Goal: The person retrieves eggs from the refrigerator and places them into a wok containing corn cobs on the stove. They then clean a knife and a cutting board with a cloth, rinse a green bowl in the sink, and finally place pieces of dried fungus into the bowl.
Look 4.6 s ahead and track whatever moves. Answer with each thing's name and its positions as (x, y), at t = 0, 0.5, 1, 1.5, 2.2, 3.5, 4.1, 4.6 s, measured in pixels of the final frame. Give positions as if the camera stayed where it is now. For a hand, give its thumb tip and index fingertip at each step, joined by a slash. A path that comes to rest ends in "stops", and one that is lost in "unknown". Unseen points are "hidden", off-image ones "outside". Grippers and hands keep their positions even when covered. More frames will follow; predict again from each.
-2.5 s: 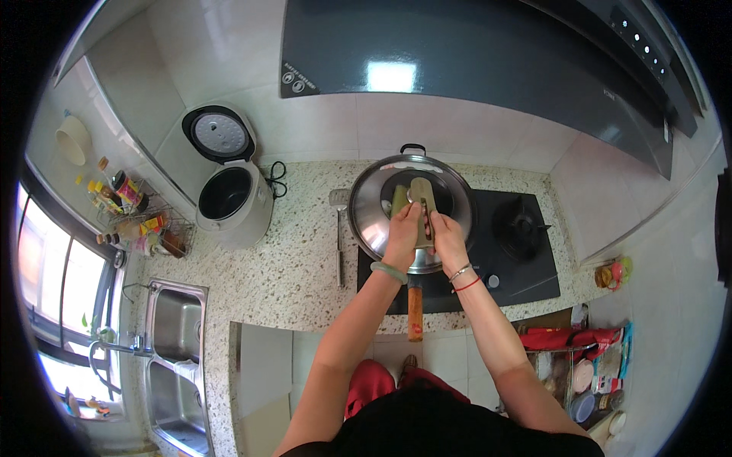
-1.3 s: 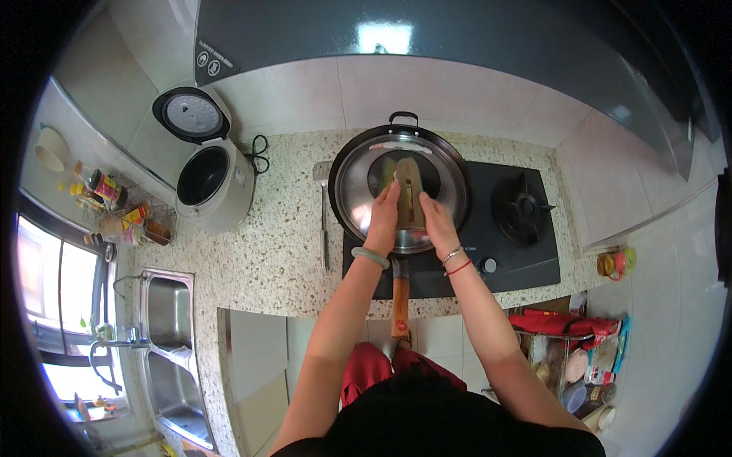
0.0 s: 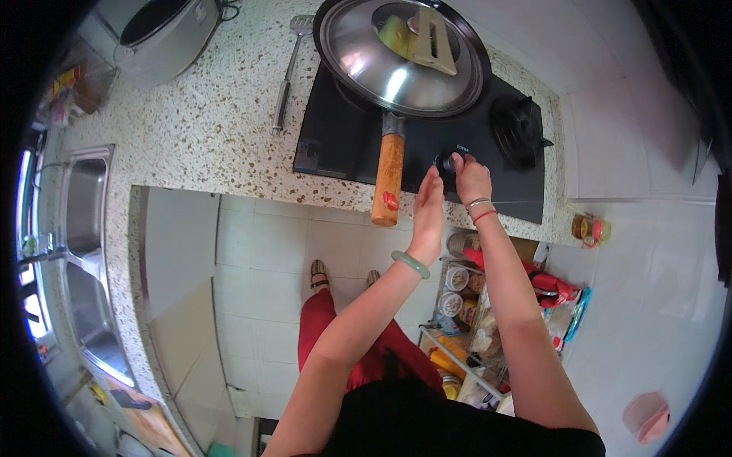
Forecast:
left hand: (437, 178)/(434, 168) (434, 175)/(429, 161) (437, 174)/(432, 159) (440, 171)/(436, 156) (448, 171)/(444, 157) (430, 179)/(425, 162) (401, 204)/(411, 184) (430, 250)/(446, 232)
right hand: (457, 153)/(464, 160) (448, 150)/(461, 160) (455, 164)/(463, 150) (462, 169)/(459, 150) (461, 168)/(457, 155) (460, 160)/(464, 140) (495, 205)/(454, 180) (504, 283)/(484, 249)

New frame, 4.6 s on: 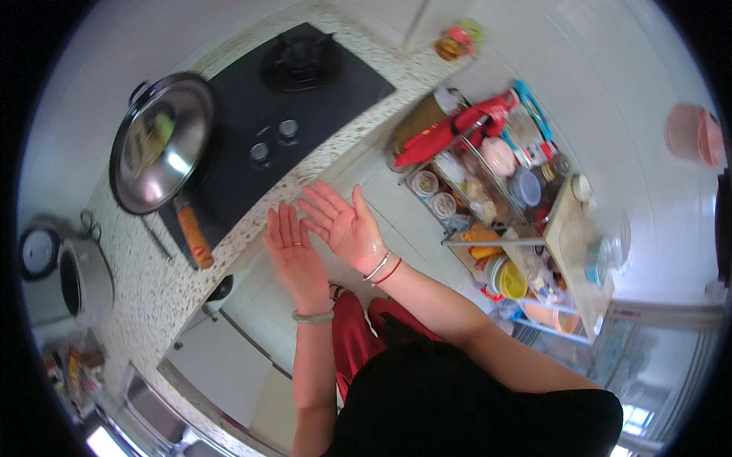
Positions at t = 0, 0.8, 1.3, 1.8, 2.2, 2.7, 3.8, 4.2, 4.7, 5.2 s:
left hand: (266, 237)/(277, 209) (470, 284)/(472, 265) (522, 276)/(522, 265) (514, 269)/(513, 264) (514, 282)/(510, 279) (524, 306)/(520, 304) (500, 288)/(493, 285) (492, 288)/(488, 283) (494, 288)/(493, 285) (497, 282)/(485, 273)

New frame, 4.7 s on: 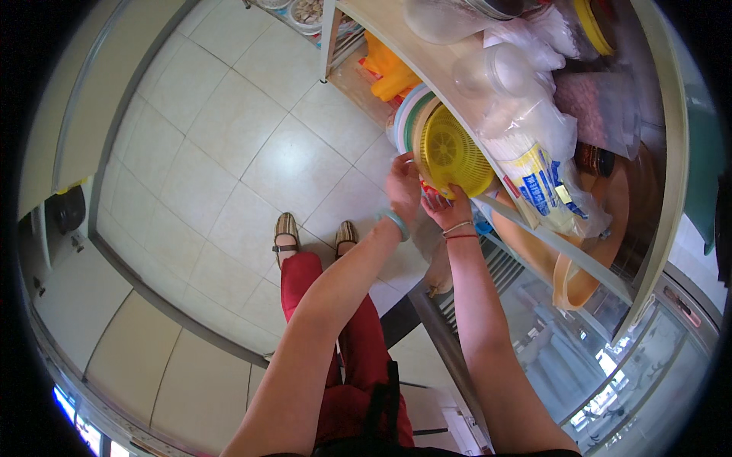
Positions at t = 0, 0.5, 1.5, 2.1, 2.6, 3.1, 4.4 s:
nested yellow and beige colanders: (454, 151) (465, 159) (478, 170) (443, 142) (443, 142) (443, 142) hidden
translucent green plastic bowl: (414, 128) (426, 132) (421, 135) (331, 193) (152, 302) outside outside
left hand: (413, 162)/(415, 155) (422, 148)/(387, 125) (405, 144)/(397, 107) (302, 223)/(291, 199) (175, 317)/(166, 288) (156, 452)/(149, 434) outside
right hand: (450, 183)/(442, 182) (461, 186)/(456, 177) (466, 181)/(463, 175) (443, 169)/(419, 168) (272, 235)/(278, 193) (108, 413)/(102, 390) (118, 447)/(118, 440)

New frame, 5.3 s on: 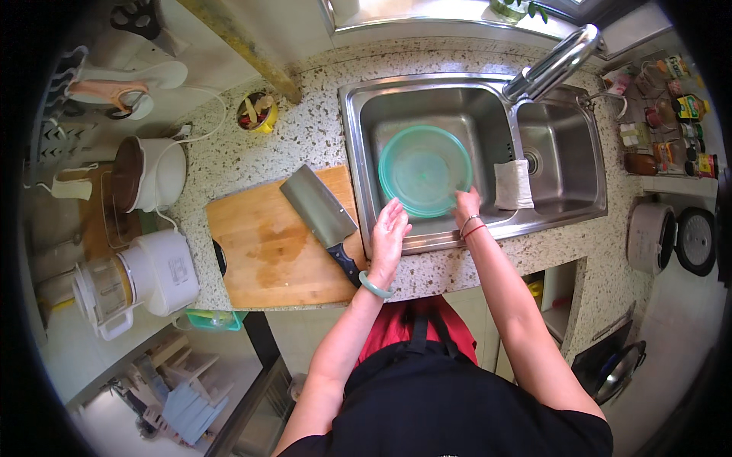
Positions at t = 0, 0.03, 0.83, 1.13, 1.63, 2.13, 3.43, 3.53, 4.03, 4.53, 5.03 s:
black-handled cleaver: (324, 217) (324, 217) (324, 217) (324, 217) (324, 217) (322, 216) (484, 191) (485, 194) (482, 208) (500, 212) (455, 196)
white dishcloth: (514, 184) (514, 184) (514, 184) (514, 184) (514, 184) (509, 183) (472, 210) (478, 201) (518, 184) (466, 207) (523, 183)
left hand: (404, 213)/(395, 199) (405, 213)/(397, 199) (351, 231)/(348, 219) (349, 252)/(334, 236) (414, 220)/(412, 201) (358, 262)/(320, 250) (479, 261)/(471, 255) (480, 263)/(471, 258) (444, 266)/(463, 234) (443, 267)/(470, 239) (450, 262)/(443, 245)
right hand: (456, 191)/(459, 183) (456, 191)/(459, 183) (449, 192)/(448, 182) (445, 190)/(448, 186) (481, 176)/(482, 168) (517, 186)/(524, 176) (485, 227)/(481, 217) (488, 214)/(486, 203) (527, 193)/(525, 180) (478, 213)/(475, 204) (533, 182)/(528, 174)

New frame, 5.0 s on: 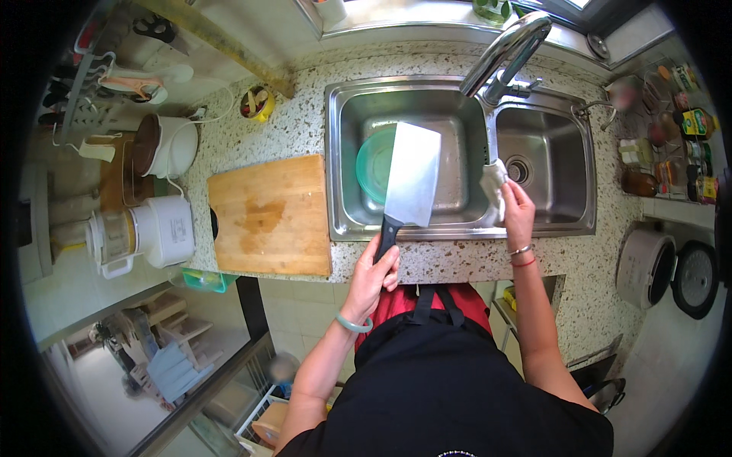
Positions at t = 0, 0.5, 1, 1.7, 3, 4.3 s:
black-handled cleaver: (408, 189) (429, 179) (389, 166) (415, 185) (422, 196) (234, 200)
white dishcloth: (494, 186) (420, 184) (450, 171) (481, 167) (395, 208) (437, 196)
left hand: (394, 250)/(394, 234) (411, 246)/(410, 227) (373, 230)/(368, 207) (372, 247)/(382, 227) (390, 255)/(401, 233) (244, 243)/(233, 233)
right hand: (504, 186)/(502, 178) (434, 199)/(424, 185) (465, 184)/(460, 169) (495, 172)/(490, 162) (420, 225)/(400, 213) (439, 185)/(444, 192)

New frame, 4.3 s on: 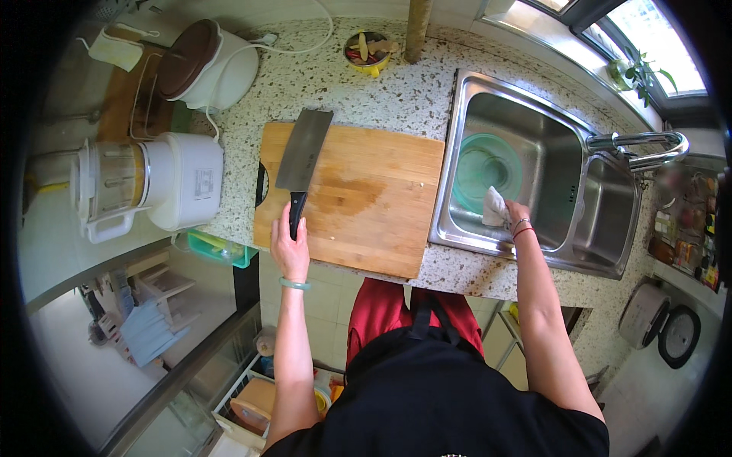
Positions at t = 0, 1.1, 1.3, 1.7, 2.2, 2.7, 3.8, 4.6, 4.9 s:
translucent green plastic bowl: (485, 174) (485, 174) (479, 174) (512, 156) (385, 107) (272, 129) (273, 136) (266, 136) (266, 136)
black-handled cleaver: (302, 162) (302, 166) (302, 166) (302, 166) (302, 166) (302, 166) (302, 166) (302, 166) (313, 189)
white dishcloth: (495, 208) (495, 213) (488, 212) (518, 210) (471, 186) (368, 176) (319, 229) (367, 196) (315, 206)
left hand: (303, 219)/(290, 204) (462, 203)/(450, 191) (459, 178)/(435, 181) (474, 171)/(468, 159) (360, 157)/(345, 140) (266, 175)/(257, 164) (265, 176)/(263, 169) (293, 201)/(287, 202) (311, 233)/(300, 217)
right hand: (502, 198)/(502, 205) (502, 204)/(498, 209) (495, 201)/(492, 208) (532, 195)/(526, 195) (495, 173)/(476, 169) (368, 188)/(374, 167) (340, 255)/(321, 244) (387, 217)/(372, 206) (335, 226)/(320, 216)

